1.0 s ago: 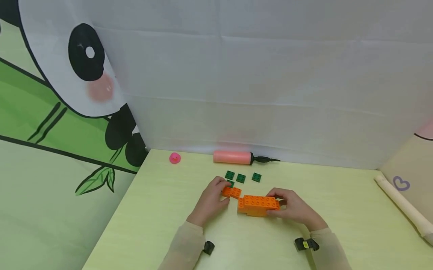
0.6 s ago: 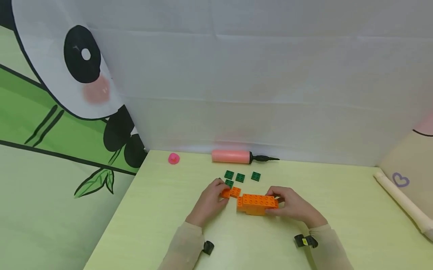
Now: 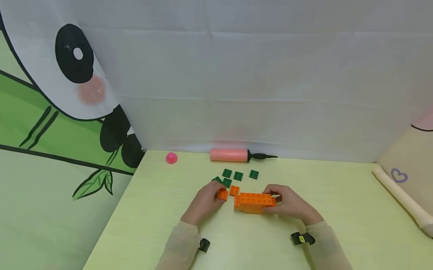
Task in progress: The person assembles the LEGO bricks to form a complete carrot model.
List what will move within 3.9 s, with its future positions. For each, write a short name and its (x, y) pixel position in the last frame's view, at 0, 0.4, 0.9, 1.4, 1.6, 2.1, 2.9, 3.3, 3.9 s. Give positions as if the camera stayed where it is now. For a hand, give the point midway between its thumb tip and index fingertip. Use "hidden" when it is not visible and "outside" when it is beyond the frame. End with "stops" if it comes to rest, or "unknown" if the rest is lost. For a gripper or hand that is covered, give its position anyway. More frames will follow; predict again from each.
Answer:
orange LEGO carrot body: (254, 203) (250, 208) (251, 208) (252, 213) stops
small orange square brick: (222, 195) (220, 197) (231, 189) (245, 200) (246, 203) stops
left hand: (220, 194) (218, 196) (229, 189) (242, 201) (243, 202) stops
right hand: (256, 204) (253, 208) (253, 208) (251, 213) stops

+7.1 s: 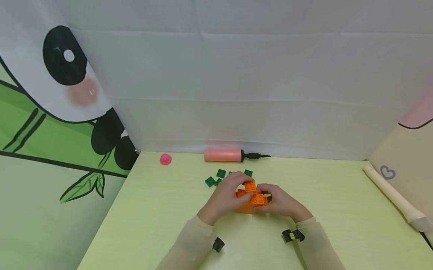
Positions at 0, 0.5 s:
small orange square brick: (250, 186) (255, 194)

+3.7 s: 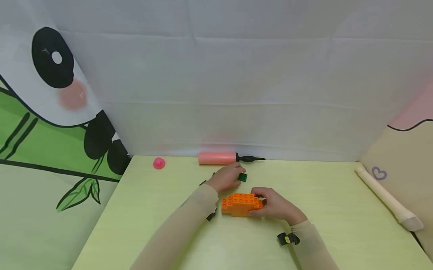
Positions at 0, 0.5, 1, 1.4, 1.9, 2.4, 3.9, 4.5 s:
orange LEGO carrot body: (241, 207) (241, 207) (241, 207) (242, 205) (245, 202) (247, 202) (249, 198) (245, 196)
small orange square brick: (237, 198) (238, 198) (238, 198) (238, 196) hidden hidden hidden (241, 187)
green square brick: (242, 178) (242, 178) (241, 176) (240, 174) (254, 182) (257, 188) (260, 183) (258, 184)
left hand: (237, 176) (238, 179) (237, 178) (235, 175) (247, 184) (250, 190) (253, 187) (218, 173)
right hand: (244, 207) (244, 207) (243, 207) (243, 205) (243, 199) (242, 197) (243, 191) (245, 195)

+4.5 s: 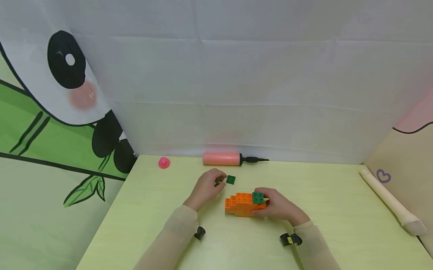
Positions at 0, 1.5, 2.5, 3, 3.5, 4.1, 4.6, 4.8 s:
green square brick: hidden (224, 178) (237, 187) (240, 188) stops
left hand: (220, 180) (220, 179) (234, 188) (237, 190) (238, 191) (237, 189) (209, 178) (208, 182)

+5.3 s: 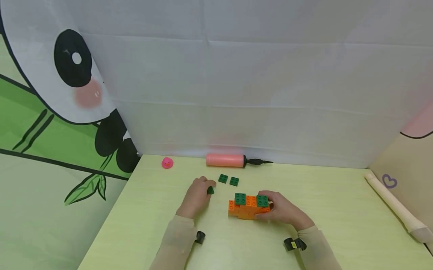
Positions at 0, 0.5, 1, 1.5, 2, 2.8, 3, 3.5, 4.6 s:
green square brick: (210, 191) (210, 189) (211, 188) (224, 177) (246, 189) (251, 199) stops
left hand: (207, 189) (203, 189) (205, 189) (219, 179) (239, 190) (244, 200) (244, 201) (244, 202) (237, 205)

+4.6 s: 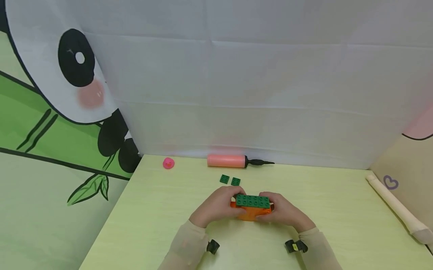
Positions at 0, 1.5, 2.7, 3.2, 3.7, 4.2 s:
green square brick: (235, 181) (235, 181) (255, 181) (262, 184) (267, 197) (265, 201)
right hand: (250, 212) (231, 182) (246, 182) (253, 184) (257, 197) (255, 201)

